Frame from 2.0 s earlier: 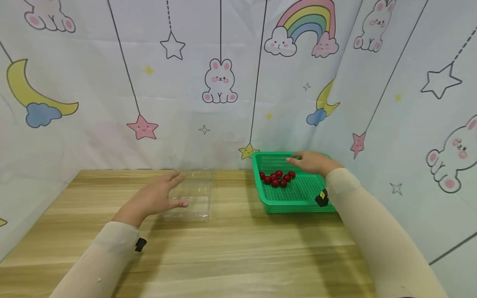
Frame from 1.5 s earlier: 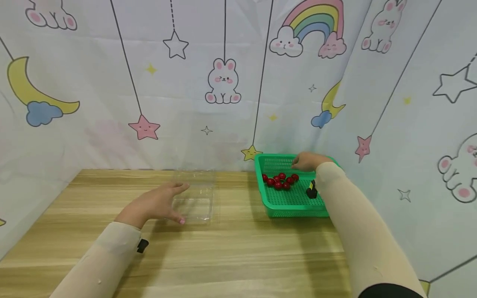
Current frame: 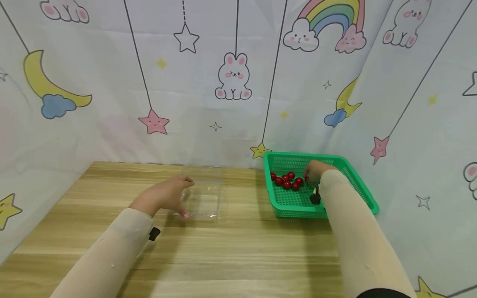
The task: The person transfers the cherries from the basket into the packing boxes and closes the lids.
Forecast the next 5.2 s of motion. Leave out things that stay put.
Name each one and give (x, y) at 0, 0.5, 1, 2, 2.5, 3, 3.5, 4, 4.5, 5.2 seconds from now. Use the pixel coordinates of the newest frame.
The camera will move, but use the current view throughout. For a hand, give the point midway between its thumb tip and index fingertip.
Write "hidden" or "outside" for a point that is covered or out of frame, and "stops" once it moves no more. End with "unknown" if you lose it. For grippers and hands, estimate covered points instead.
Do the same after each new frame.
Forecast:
red cherry: (307, 180) (304, 165) (270, 157) (201, 202) (199, 205) (197, 210) stops
right hand: (302, 179) (298, 167) (263, 161) (199, 203) (198, 206) (213, 184) (265, 160) (290, 169) (291, 177) (294, 180)

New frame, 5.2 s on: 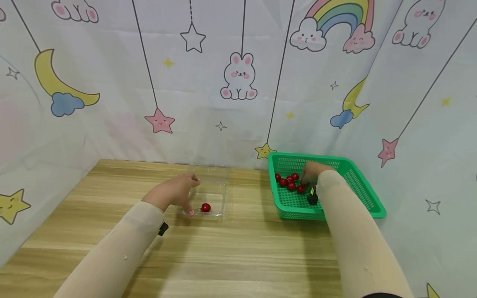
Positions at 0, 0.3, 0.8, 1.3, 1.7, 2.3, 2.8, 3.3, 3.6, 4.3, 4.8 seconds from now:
red cherry: (304, 182) (304, 177) (282, 155) (241, 167) (217, 193) (205, 209) (205, 213) stops
right hand: (299, 181) (301, 176) (276, 155) (236, 169) (214, 193) (204, 207) (203, 205) (223, 180) (250, 164) (292, 174) (292, 186)

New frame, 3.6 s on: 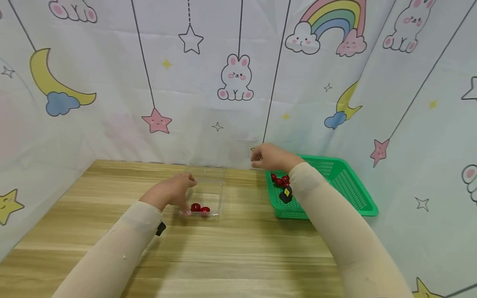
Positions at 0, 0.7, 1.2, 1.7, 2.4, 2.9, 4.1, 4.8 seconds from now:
red cherry: (296, 189) (296, 189) (296, 189) (296, 189) (288, 166) (259, 166) (206, 206) (202, 208)
right hand: (247, 164) (288, 174) (288, 186) (288, 188) (281, 171) (253, 169) (205, 204) (199, 208)

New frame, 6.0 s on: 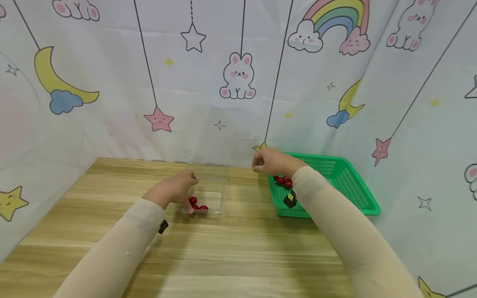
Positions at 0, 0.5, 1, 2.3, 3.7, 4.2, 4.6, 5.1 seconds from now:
red cherry: (292, 175) (292, 175) (292, 175) (293, 173) (219, 187) (210, 203) (208, 207) (212, 206)
right hand: (248, 170) (278, 163) (286, 171) (286, 173) (215, 188) (207, 203) (203, 204) (199, 200)

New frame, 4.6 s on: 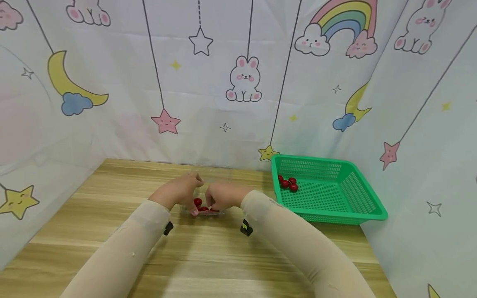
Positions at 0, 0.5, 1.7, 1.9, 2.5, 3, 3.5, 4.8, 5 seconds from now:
red cherry: (294, 188) (294, 188) (294, 188) (294, 188) (294, 188) (294, 187) (295, 184) (257, 166) (242, 173)
right hand: (208, 206) (205, 201) (277, 166) (284, 171) (291, 183) (289, 188) (291, 185) (251, 166) (237, 173)

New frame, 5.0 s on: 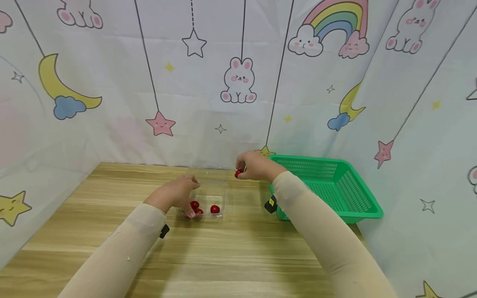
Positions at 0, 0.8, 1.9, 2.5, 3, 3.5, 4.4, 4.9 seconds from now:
red cherry: (238, 174) (208, 208) stops
red cherry: (287, 180) (287, 180) (287, 180) (287, 180) (287, 180) (287, 180) (288, 179) (284, 162)
right hand: (233, 175) (205, 207) (225, 181) (270, 163) (285, 167) (282, 174) (281, 181) (278, 163)

